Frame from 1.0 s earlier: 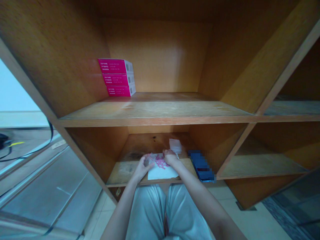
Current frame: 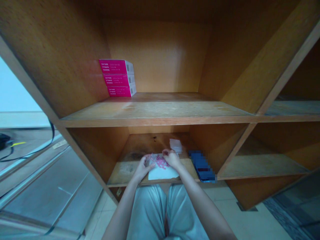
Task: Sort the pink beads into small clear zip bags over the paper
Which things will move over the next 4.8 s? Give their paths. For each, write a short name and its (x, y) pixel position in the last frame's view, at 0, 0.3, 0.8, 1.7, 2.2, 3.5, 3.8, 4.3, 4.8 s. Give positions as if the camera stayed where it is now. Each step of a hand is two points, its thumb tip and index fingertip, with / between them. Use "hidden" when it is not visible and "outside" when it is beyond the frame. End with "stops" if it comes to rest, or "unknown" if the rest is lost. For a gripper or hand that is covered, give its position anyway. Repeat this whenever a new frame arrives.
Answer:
right hand: (164, 154)/(161, 154) (165, 157)/(163, 157) (165, 156)/(164, 156) (164, 155)/(162, 155) (161, 154)/(159, 154) (161, 155)/(159, 155) (160, 153)/(158, 153) (157, 152)/(155, 155) (162, 156)/(159, 155)

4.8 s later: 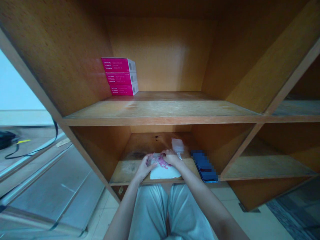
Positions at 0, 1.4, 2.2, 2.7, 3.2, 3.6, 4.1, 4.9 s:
right hand: (164, 155)/(161, 155) (164, 155)/(161, 154) (162, 157)/(162, 156) (156, 154)/(155, 157) (172, 155)/(170, 155) (171, 158)/(169, 157) (171, 158)/(169, 159) (158, 158)/(157, 159)

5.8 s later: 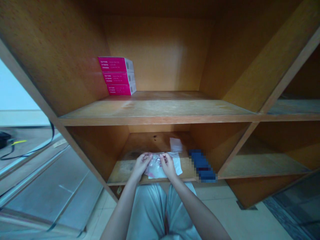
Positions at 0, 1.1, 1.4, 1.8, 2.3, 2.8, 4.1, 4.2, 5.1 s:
small clear zip bag with pink beads: (153, 165) (154, 167) (154, 168) (154, 170) (154, 172) (154, 171) (153, 165) (153, 166) (146, 145)
left hand: (153, 156)/(152, 155) (151, 159)/(152, 159) (151, 160)/(151, 161) (154, 162)/(155, 161) (155, 163)/(155, 162) (154, 162)/(155, 162) (151, 163)/(153, 160) (152, 163)/(153, 160) (146, 151)/(143, 142)
right hand: (161, 156)/(161, 160) (160, 158)/(159, 161) (159, 159)/(158, 162) (158, 160)/(157, 162) (156, 163)/(155, 163) (157, 162)/(156, 164) (159, 158)/(158, 162) (160, 158)/(158, 161) (163, 156)/(159, 158)

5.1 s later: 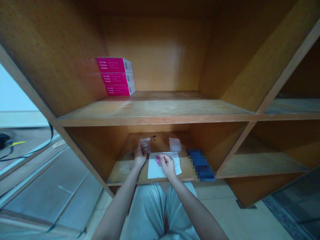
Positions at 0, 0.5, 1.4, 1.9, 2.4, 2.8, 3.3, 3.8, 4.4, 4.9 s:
small clear zip bag: hidden hidden hidden (174, 142) (174, 143) (175, 141) (175, 141) (176, 134) (171, 153) (162, 157)
left hand: (146, 151)/(143, 142) (144, 155)/(147, 151) (142, 161)/(147, 157) (143, 161)/(147, 157) (143, 160)/(147, 157) (142, 160)/(147, 157) (142, 160)/(147, 157) (142, 160)/(147, 157) (142, 160)/(147, 156) (154, 158)/(151, 158)
right hand: (162, 157)/(158, 158) (161, 157)/(158, 158) (167, 151)/(164, 150) (173, 148)/(172, 147) (172, 147)/(171, 147) (171, 147)/(171, 146) (172, 145)/(172, 146) (185, 135)/(182, 134) (179, 154)/(177, 153) (174, 160)/(173, 159)

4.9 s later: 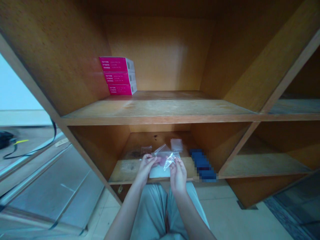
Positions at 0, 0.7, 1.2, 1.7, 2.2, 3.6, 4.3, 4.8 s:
small clear zip bag: (164, 157) (156, 162) (156, 164) (156, 162) (156, 160) (156, 163) (153, 162) (153, 162)
left hand: (156, 158)/(152, 157) (149, 155)/(154, 158) (153, 156)/(156, 159) (155, 159)/(156, 160) (154, 159)/(154, 162) (158, 173)/(158, 154) (156, 168)/(156, 156) (155, 164)/(153, 156)
right hand: (176, 160)/(175, 159) (163, 160)/(158, 160) (159, 160)/(157, 160) (160, 158)/(157, 159) (161, 156)/(160, 156) (155, 169)/(154, 162) (172, 154)/(171, 153) (176, 158)/(172, 156)

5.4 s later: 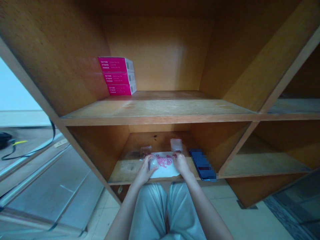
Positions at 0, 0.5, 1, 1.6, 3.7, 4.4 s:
right hand: (174, 156)/(172, 156) (160, 157)/(159, 157) (155, 158)/(151, 160) (171, 154)/(167, 151) unknown

